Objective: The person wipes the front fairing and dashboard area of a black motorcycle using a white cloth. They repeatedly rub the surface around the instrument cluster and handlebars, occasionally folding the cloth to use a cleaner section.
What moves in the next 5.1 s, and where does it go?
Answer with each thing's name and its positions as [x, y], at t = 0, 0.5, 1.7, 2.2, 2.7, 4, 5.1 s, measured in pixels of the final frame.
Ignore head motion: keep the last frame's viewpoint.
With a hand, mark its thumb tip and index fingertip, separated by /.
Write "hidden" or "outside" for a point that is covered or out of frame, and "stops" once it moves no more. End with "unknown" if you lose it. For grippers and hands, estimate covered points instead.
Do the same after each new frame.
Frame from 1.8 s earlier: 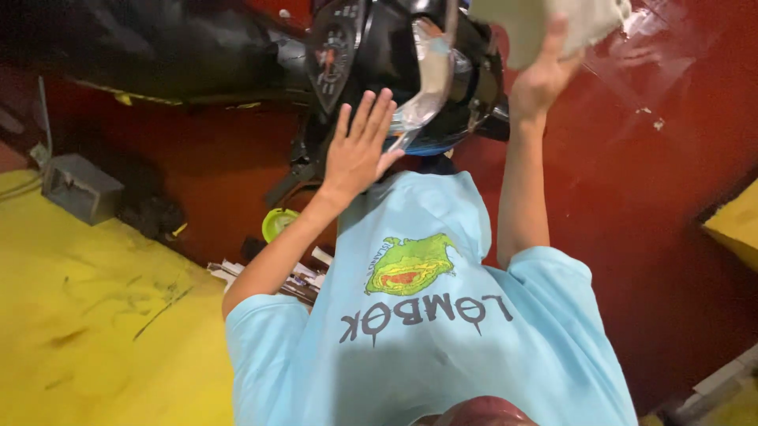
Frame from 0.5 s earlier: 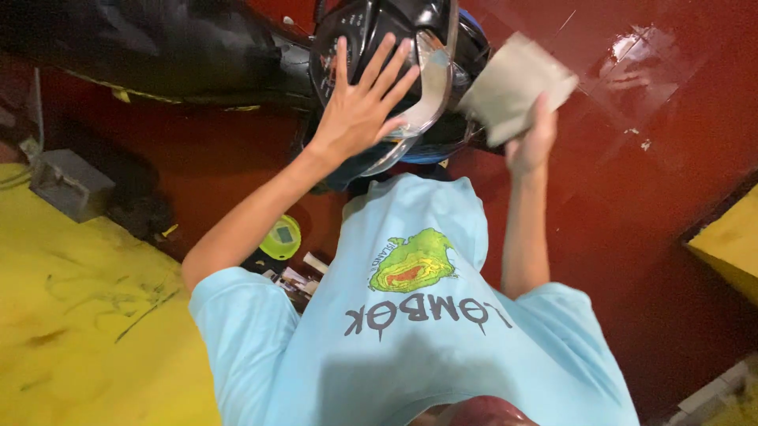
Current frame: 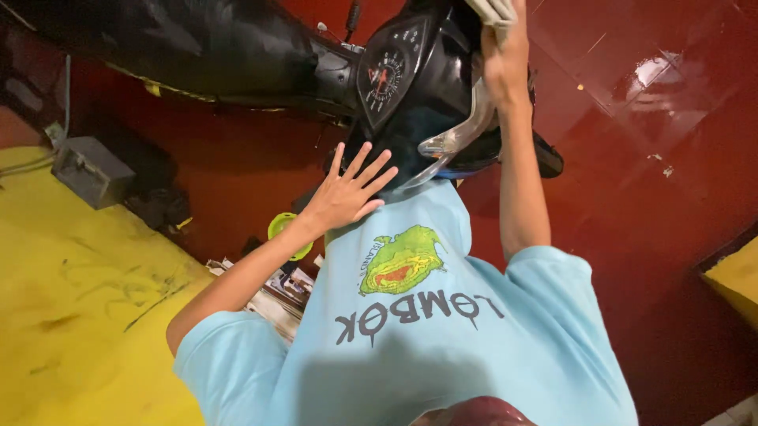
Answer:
white cloth: [494, 12] [408, 110] [410, 119] [542, 79] [448, 27] [398, 2] [479, 96]
left hand: [385, 200]/[396, 165] [374, 185]/[382, 174] [386, 179]/[368, 169] [390, 177]/[372, 170] [386, 174]/[365, 165] [388, 172]/[368, 162] [391, 165]/[362, 150]
right hand: [479, 31]/outside [398, 150]/[379, 112] [411, 157]/[383, 139] [554, 95]/[550, 70] [448, 54]/[443, 7] [412, 7]/outside [480, 118]/[469, 118]

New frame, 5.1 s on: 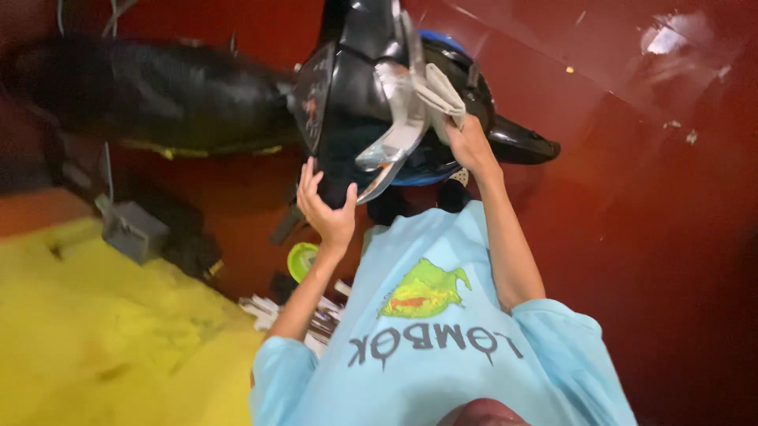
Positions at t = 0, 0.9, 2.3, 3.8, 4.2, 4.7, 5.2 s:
white cloth: [441, 97] [385, 51] [437, 137] [464, 116] [394, 136] [397, 185] [442, 114]
left hand: [355, 181]/[323, 172] [370, 190]/[335, 175] [379, 180]/[383, 181] [371, 185]/[371, 182] [326, 191]/[297, 170] [311, 177]/[302, 171] [348, 195]/[313, 175]
right hand: [446, 118]/[438, 120] [388, 87]/[378, 45] [442, 134]/[441, 125] [490, 100]/[483, 84] [396, 162]/[379, 146] [409, 194]/[397, 179] [435, 148]/[435, 118]

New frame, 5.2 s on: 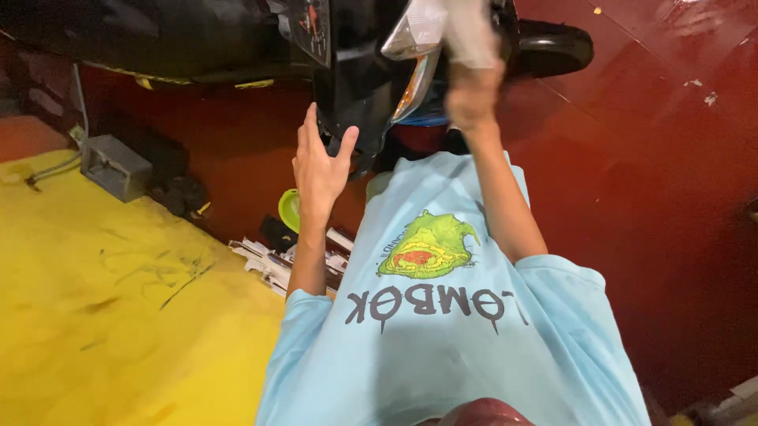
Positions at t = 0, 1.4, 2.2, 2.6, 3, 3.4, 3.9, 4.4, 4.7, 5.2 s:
white cloth: [470, 32] [444, 52] [439, 55] [437, 50] [443, 44] [443, 43] [448, 44] outside [443, 36] [448, 20]
left hand: [354, 132]/[312, 107] [390, 49]/[391, 26] [376, 25]/[377, 20] [371, 23]/[380, 16] [388, 27]/[393, 20] [395, 36]/[390, 20] [400, 33]/[394, 28] [403, 26]/[395, 10] [406, 30]/[401, 4] [394, 27]/[390, 15]
right hand: [456, 79]/[462, 36] [435, 87]/[450, 42] [441, 81]/[436, 54] [441, 78]/[435, 53] [446, 72]/[445, 47] [445, 69]/[442, 49] [449, 69]/[447, 46] [464, 31]/outside [429, 81]/[445, 22] [453, 56]/[450, 30]

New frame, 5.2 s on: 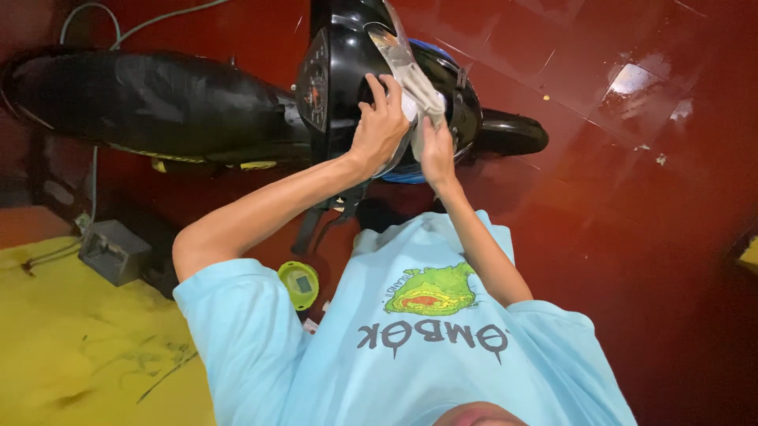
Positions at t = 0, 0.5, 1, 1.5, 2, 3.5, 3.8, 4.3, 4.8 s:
white cloth: [420, 97] [423, 80] [436, 109] [400, 115] [413, 160] [398, 178] [383, 218] [458, 120] [385, 135]
left hand: [380, 103]/[377, 95] [372, 104]/[373, 99] [366, 122]/[353, 97] [369, 116]/[347, 83] [338, 124]/[332, 102] [328, 238]/[289, 218] [332, 264]/[308, 236] [317, 244]/[296, 227] [349, 246]/[317, 223]
right hand: [427, 122]/[423, 104] [422, 108]/[434, 69] [445, 120]/[445, 102] [388, 139]/[393, 108] [432, 180]/[432, 170] [415, 170]/[397, 161] [397, 196]/[377, 195] [474, 134]/[471, 115] [380, 168]/[361, 153]

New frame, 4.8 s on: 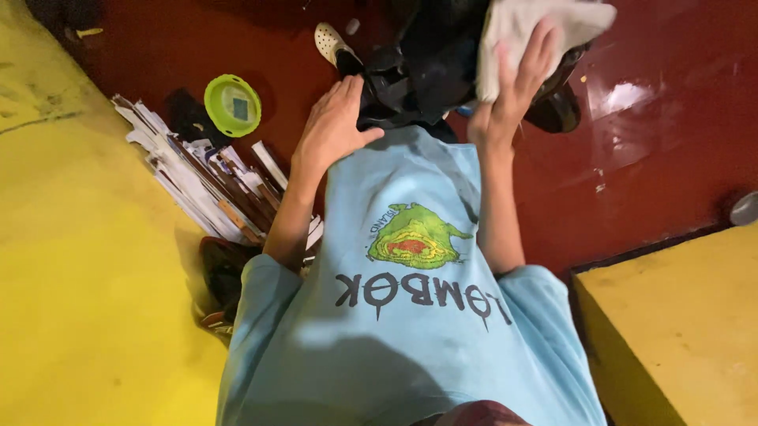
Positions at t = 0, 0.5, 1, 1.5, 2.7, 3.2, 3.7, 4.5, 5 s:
white cloth: [533, 41] [465, 105] outside [501, 50] [518, 89] [408, 124] outside [637, 91] [661, 200]
left hand: [377, 133]/[358, 81] [445, 133]/[456, 114] outside/[447, 4] [475, 90]/[488, 80] [475, 157]/[453, 82] [383, 148]/[389, 126] [396, 13]/outside [586, 139]/[596, 130] [673, 191]/[661, 184]
right hand: [485, 74]/[490, 41] [489, 121]/[494, 80] [540, 98]/[582, 63] [530, 99]/[568, 67] [490, 126]/[479, 82] [433, 149]/[432, 124] [570, 109]/[574, 78] [591, 122]/[659, 84] [640, 201]/[703, 179]

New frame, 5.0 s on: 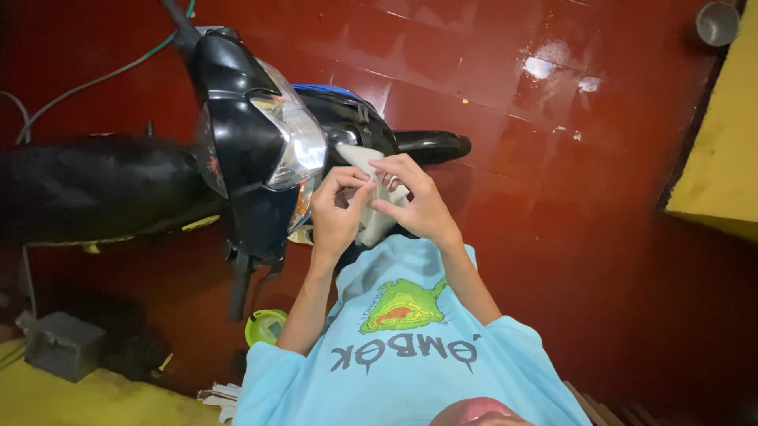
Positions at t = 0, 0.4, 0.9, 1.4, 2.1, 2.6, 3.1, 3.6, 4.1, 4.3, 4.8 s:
white cloth: [374, 192] [353, 208] [338, 240] [327, 204] [317, 226] [345, 210] [362, 205] [347, 204] [356, 168] [392, 199] [369, 180]
left hand: [373, 182]/[363, 186] [358, 193]/[339, 192] [345, 214]/[324, 206] [321, 211]/[308, 208] [313, 208]/[296, 197] [339, 195]/[342, 165] [373, 238]/[389, 183] [339, 189]/[367, 159] [342, 192]/[342, 107] [418, 177]/[386, 105] [350, 230]/[346, 222]
right hand: [369, 203]/[371, 165] [360, 208]/[355, 192] [349, 232]/[350, 233] [345, 219]/[336, 215] [350, 211]/[341, 206] [337, 183]/[339, 180] [350, 139]/[334, 125] [387, 229]/[358, 126] [413, 157]/[411, 147] [398, 113]/[391, 110] [444, 172]/[431, 164]

